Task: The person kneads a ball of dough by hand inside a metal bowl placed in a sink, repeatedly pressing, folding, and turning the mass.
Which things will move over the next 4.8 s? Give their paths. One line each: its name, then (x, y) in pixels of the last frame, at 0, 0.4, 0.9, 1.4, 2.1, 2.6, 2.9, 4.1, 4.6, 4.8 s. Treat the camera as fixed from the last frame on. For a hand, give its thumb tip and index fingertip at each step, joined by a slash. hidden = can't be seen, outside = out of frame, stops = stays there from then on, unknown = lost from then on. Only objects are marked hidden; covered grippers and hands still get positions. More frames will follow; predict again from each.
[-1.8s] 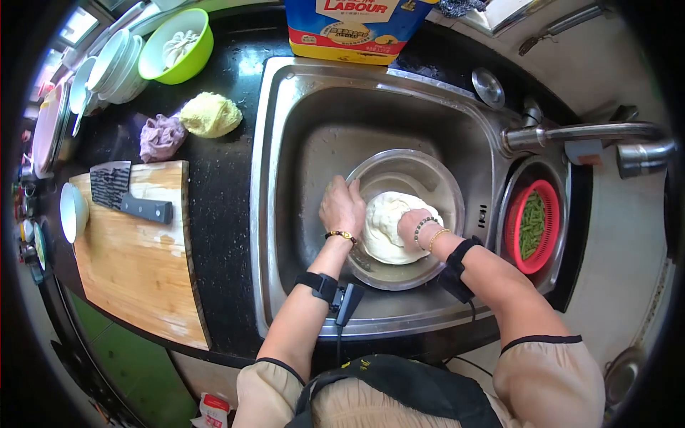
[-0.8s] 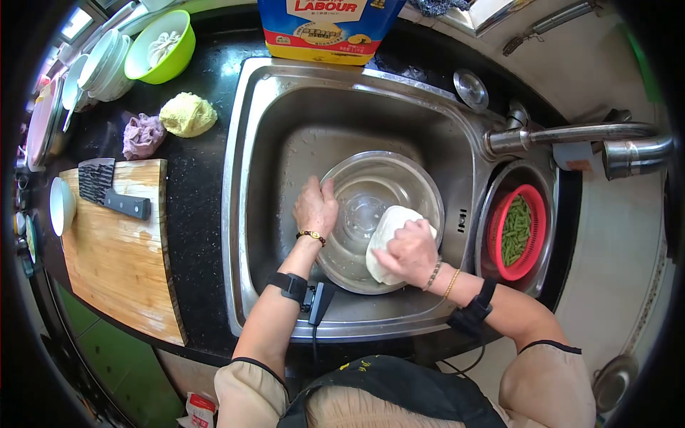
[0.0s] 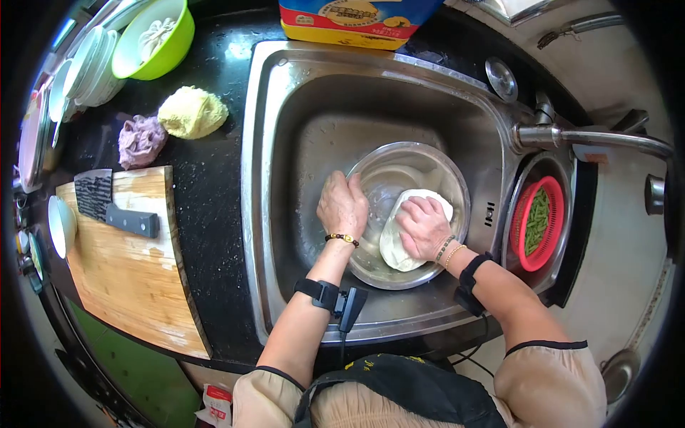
white dough ball: (413, 229) (412, 220) (402, 212) (400, 213) (412, 230) (393, 230) (403, 223) (392, 226) (408, 247) (421, 243)
left hand: (355, 176)/(345, 185) (355, 177)/(346, 189) (353, 174)/(344, 191) (355, 176)/(344, 187) (359, 177)/(350, 185) (358, 178)/(348, 185) (358, 175)/(348, 184) (357, 176)/(346, 185) (358, 179)/(347, 186) (371, 182)/(358, 177)
right hand: (403, 236)/(402, 217) (389, 218)/(394, 207) (363, 190)/(372, 187) (402, 187)/(417, 176) (421, 241)/(438, 219) (392, 230)/(388, 215) (381, 224)/(377, 210) (368, 206)/(379, 177) (415, 268)/(424, 230) (431, 266)/(444, 225)

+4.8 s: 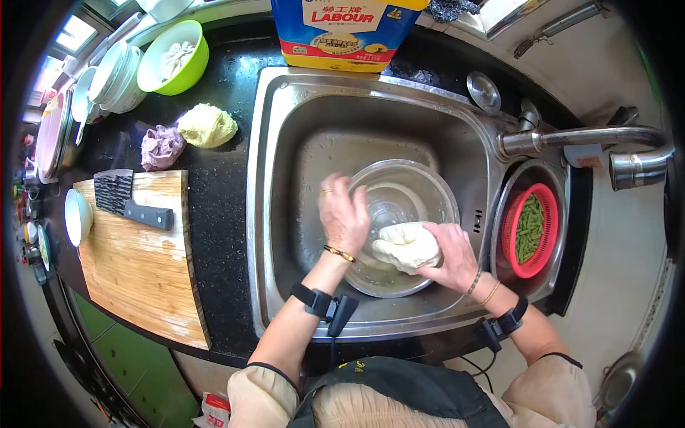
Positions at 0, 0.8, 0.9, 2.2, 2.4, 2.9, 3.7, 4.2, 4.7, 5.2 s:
white dough ball: (408, 246) (395, 261) (393, 261) (391, 231) (380, 236) (379, 235) (382, 233) (376, 240) (379, 240) (385, 229)
left hand: (362, 190)/(351, 187) (351, 203)/(325, 186) (352, 202)/(328, 190) (348, 196)/(339, 201) (349, 196)/(339, 199) (348, 197)/(339, 199) (348, 196)/(338, 196) (349, 196)/(338, 197) (348, 195)/(338, 193) (349, 195)/(341, 201)
right hand: (418, 268)/(429, 230) (398, 273)/(402, 264) (390, 275)/(397, 267) (350, 220)/(351, 205) (362, 227)/(366, 208) (371, 225)/(376, 202) (388, 240)/(406, 209) (379, 245)/(388, 218) (355, 244)/(353, 226) (349, 230)/(348, 210)

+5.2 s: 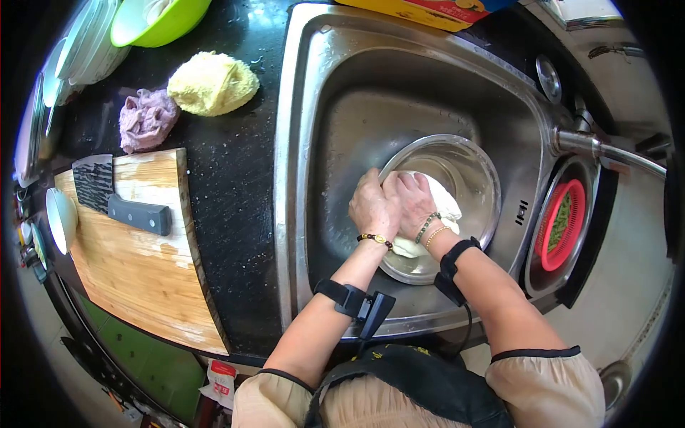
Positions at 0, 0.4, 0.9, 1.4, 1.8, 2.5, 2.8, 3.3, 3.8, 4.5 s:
white dough ball: (426, 212) (426, 208) (423, 212) (419, 210) (421, 210) (421, 209) (417, 218) (445, 248) (435, 247) (433, 224)
right hand: (384, 209)/(384, 186) (384, 201)/(384, 186) (450, 173)/(449, 173) (452, 170)/(444, 168) (453, 171)/(454, 175) (432, 216)/(445, 210) (393, 186)/(398, 169) (447, 267)/(459, 255) (414, 262)/(415, 240) (409, 238)/(408, 224)

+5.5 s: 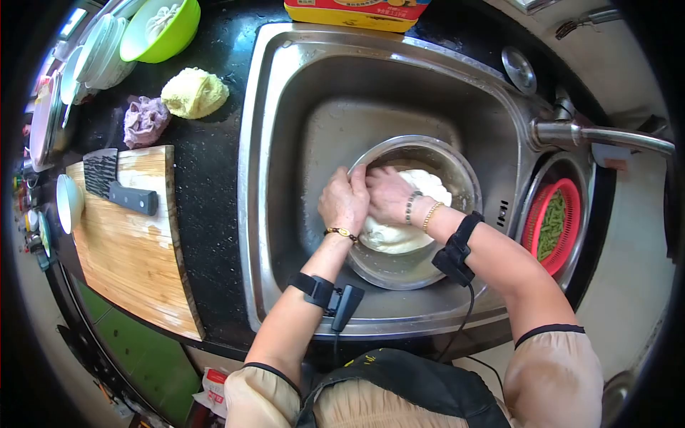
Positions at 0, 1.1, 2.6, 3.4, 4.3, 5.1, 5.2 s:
white dough ball: (405, 212) (430, 231) (413, 205) (408, 211) (409, 235) (406, 228) (407, 227)
right hand: (361, 206)/(365, 198) (424, 237)/(421, 219) (367, 208)/(376, 200) (412, 186)/(424, 178) (434, 260)/(452, 238) (402, 255)/(402, 246) (401, 253)/(401, 245)

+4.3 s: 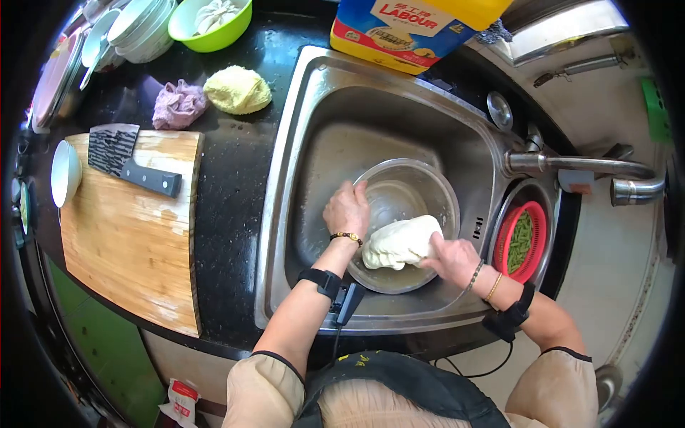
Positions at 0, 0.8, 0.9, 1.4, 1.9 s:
right hand: (422, 264)/(438, 245) (390, 263)/(390, 255) (389, 262)/(389, 255) (384, 248)/(383, 246) (359, 224)/(359, 218)

